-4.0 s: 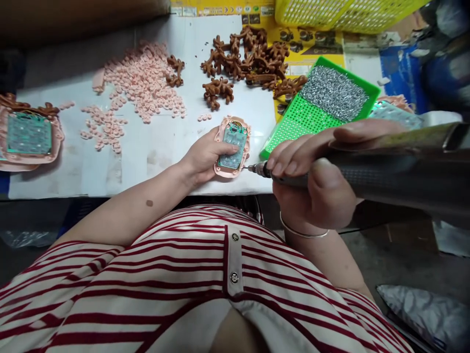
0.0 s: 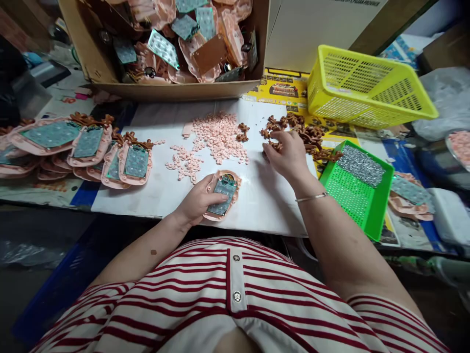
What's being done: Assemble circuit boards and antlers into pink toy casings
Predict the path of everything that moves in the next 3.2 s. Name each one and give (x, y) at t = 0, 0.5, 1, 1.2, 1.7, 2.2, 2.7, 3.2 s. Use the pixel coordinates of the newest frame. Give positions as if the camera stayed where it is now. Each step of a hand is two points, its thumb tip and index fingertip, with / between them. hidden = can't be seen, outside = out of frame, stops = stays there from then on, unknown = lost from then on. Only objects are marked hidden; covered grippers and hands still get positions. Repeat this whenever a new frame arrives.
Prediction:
pink toy casing with circuit board: (222, 195) (224, 188) (226, 183) (232, 189) (235, 198) (248, 209) stops
brown plastic antler piece: (242, 132) (244, 130) (250, 187) (253, 193) (266, 191) (258, 182) (258, 185) (261, 188)
left hand: (234, 196)/(230, 180) (234, 189)/(229, 176) (236, 186)/(230, 167) (241, 191)/(240, 177) (246, 200)/(247, 184) (262, 215)/(257, 195) stops
right hand: (263, 144)/(265, 138) (245, 133)/(250, 138) (248, 178)/(249, 183) (254, 193)/(249, 186) (271, 191)/(273, 178) (269, 186)/(267, 177) (272, 188)/(269, 179) (275, 192)/(272, 181)

